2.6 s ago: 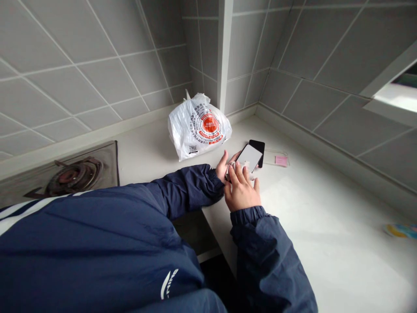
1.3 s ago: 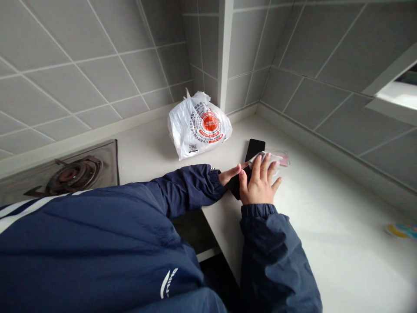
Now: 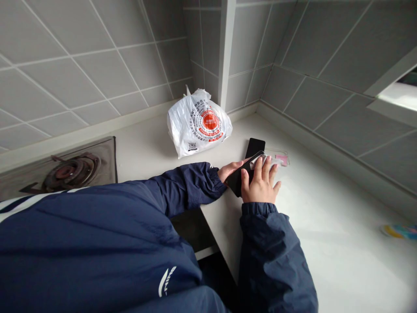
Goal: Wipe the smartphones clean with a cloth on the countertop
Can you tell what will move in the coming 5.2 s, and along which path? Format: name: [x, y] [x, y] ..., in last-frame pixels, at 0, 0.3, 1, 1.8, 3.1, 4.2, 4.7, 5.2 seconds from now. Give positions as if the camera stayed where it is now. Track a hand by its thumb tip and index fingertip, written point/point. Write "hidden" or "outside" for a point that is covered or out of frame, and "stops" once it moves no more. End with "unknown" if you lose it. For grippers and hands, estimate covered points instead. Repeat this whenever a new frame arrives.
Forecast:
black smartphone: [242, 174] [245, 159] [242, 157] [266, 154] [276, 157] stops
small white wiping cloth: [264, 162] [243, 171] [242, 167] [274, 161] [259, 177] stops
left hand: [243, 161]/[258, 157] [233, 151]/[249, 151] [229, 148]/[249, 154] [239, 157]/[253, 155] [239, 160]/[248, 158] [248, 162]/[247, 157] [252, 159]/[246, 155] [245, 164]/[247, 159]
right hand: [243, 170]/[258, 158] [222, 176]/[227, 164] [232, 181]/[233, 163] [275, 167]/[271, 159] [263, 176]/[259, 169] [262, 174]/[259, 169] [260, 174]/[257, 170] [265, 174]/[262, 169]

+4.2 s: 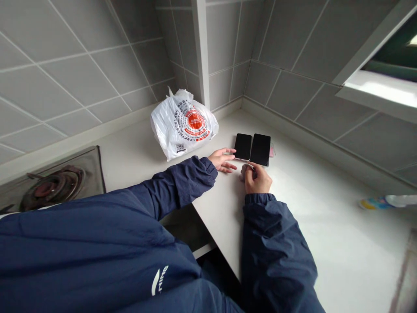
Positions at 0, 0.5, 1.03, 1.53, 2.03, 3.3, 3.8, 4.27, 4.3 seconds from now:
pink-backed smartphone: [242, 146] [245, 146] [241, 147] [227, 149] [227, 149] [240, 168] [235, 171] [235, 176] [235, 177]
small white wiping cloth: [247, 171] [245, 173] [248, 172] [249, 171] [251, 171] [256, 157] [247, 156] [249, 153] [250, 153]
left hand: [236, 157]/[236, 153] [240, 154]/[234, 151] [233, 159]/[235, 155] [229, 160]/[241, 161] [234, 161]/[245, 163] [235, 148]/[255, 163] [238, 153]/[253, 154] unknown
right hand: [250, 167]/[247, 163] [248, 168]/[245, 164] [252, 167]/[250, 163] [255, 166]/[252, 163] [257, 166]/[254, 163] [248, 166]/[250, 156] [231, 169]/[239, 151] [240, 164]/[249, 148] [239, 164]/[247, 149]

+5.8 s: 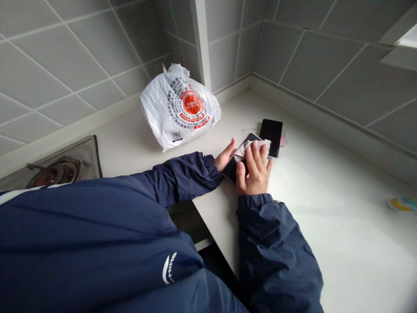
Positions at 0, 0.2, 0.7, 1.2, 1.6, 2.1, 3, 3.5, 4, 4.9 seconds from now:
pink-backed smartphone: [240, 160] [246, 154] [241, 156] [243, 158] [247, 153] [248, 153] [244, 156] [237, 148] [243, 148] [244, 150]
small white wiping cloth: [251, 150] [245, 154] [250, 150] [248, 152] [243, 156] [248, 151] [244, 152] [234, 164] [240, 158] [244, 160]
left hand: [235, 140]/[260, 142] [232, 140]/[258, 145] [233, 139]/[259, 141] [234, 139]/[259, 142] [234, 139]/[256, 145] [238, 142]/[252, 140] [234, 139]/[256, 143] [222, 133]/[253, 148] [226, 136]/[258, 154] [233, 137]/[259, 146]
right hand: [239, 165]/[246, 145] [229, 170]/[232, 151] [242, 164]/[245, 146] [239, 164]/[242, 147] [230, 167]/[229, 152] [232, 163]/[237, 144] [232, 163]/[238, 147] [217, 183]/[220, 162] [214, 178]/[229, 153] [222, 174]/[236, 155]

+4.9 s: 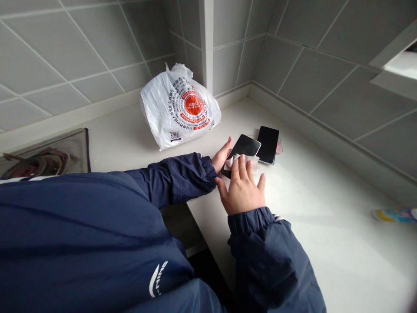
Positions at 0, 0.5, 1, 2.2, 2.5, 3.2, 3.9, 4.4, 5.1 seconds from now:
pink-backed smartphone: [242, 154] [242, 154] hidden [244, 157] [245, 159] [240, 155] [237, 152] [245, 162] [241, 154]
small white wiping cloth: [242, 163] [242, 162] [239, 164] [240, 165] [241, 163] [236, 168] [231, 169] [248, 157] [233, 166]
right hand: [220, 177]/[234, 159] [218, 178]/[235, 157] [214, 178]/[228, 158] [215, 179]/[227, 159] [218, 179]/[229, 158] [212, 183]/[219, 163] [207, 187]/[220, 163] [222, 170]/[240, 151] [210, 181]/[222, 161]

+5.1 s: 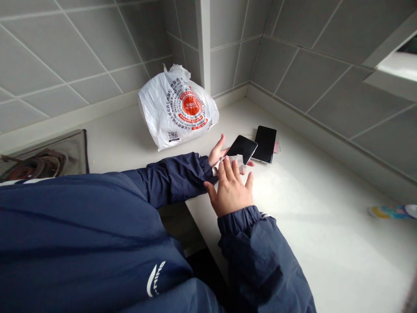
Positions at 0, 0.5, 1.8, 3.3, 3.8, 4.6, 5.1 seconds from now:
pink-backed smartphone: [239, 153] hidden [241, 160] [241, 153] [243, 161] [241, 162] [233, 150]
small white wiping cloth: [231, 165] [235, 161] [248, 157] [237, 165] [244, 158] [242, 159] [232, 164]
right hand: [209, 180]/[221, 160] [212, 175]/[226, 155] [227, 169]/[242, 151] [217, 181]/[226, 159] [222, 173]/[236, 151] [217, 181]/[228, 155] [211, 191]/[220, 162]

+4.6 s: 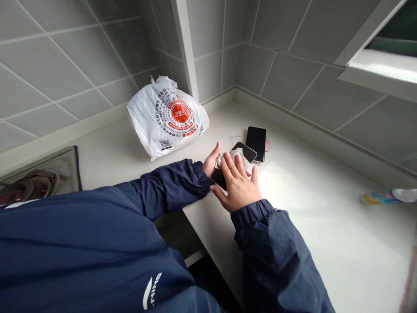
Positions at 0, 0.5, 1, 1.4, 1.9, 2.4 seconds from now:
pink-backed smartphone: [234, 163] [225, 153] [229, 153] [233, 148] [225, 153] [220, 153]
small white wiping cloth: [234, 161] [225, 167] [228, 163] [241, 154] [248, 165] [253, 167]
left hand: [219, 145]/[246, 154] [207, 139]/[237, 145] [213, 140]/[242, 150] [224, 147]/[237, 145] [218, 139]/[236, 144] [212, 136]/[230, 147]
right hand: [212, 185]/[220, 158] [207, 195]/[213, 166] [222, 175]/[220, 156] [238, 162]/[238, 151] [236, 158]/[240, 165] [250, 156]/[253, 160]

